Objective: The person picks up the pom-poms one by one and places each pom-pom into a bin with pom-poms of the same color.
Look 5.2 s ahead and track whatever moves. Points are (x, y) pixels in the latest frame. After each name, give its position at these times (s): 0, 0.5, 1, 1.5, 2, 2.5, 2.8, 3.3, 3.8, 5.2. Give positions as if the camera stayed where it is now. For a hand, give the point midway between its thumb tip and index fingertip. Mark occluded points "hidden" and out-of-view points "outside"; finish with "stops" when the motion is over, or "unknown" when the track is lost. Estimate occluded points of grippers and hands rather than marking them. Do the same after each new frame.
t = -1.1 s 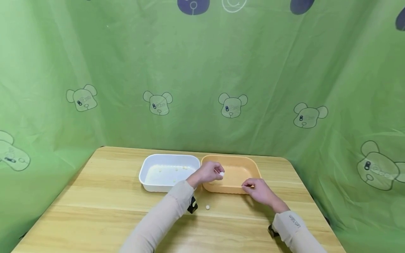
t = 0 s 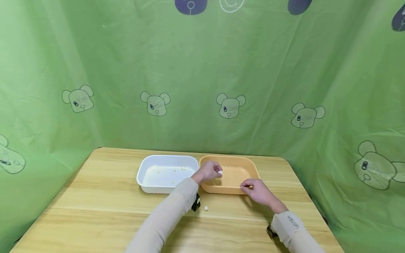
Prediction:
larger white pom-pom: (220, 172) (219, 171) (230, 178) stops
left hand: (231, 173) (230, 172) (229, 171) (223, 185) (218, 202) (218, 208) (218, 208) (218, 209) (217, 209) (217, 204)

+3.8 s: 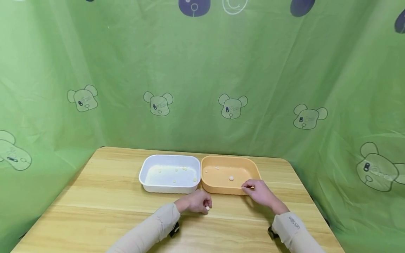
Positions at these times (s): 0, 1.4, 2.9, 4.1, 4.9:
small white pom-pom: (208, 208) (208, 202) (213, 173) (216, 173) (217, 171)
left hand: (218, 209) (218, 203) (224, 174) (227, 174) (228, 172)

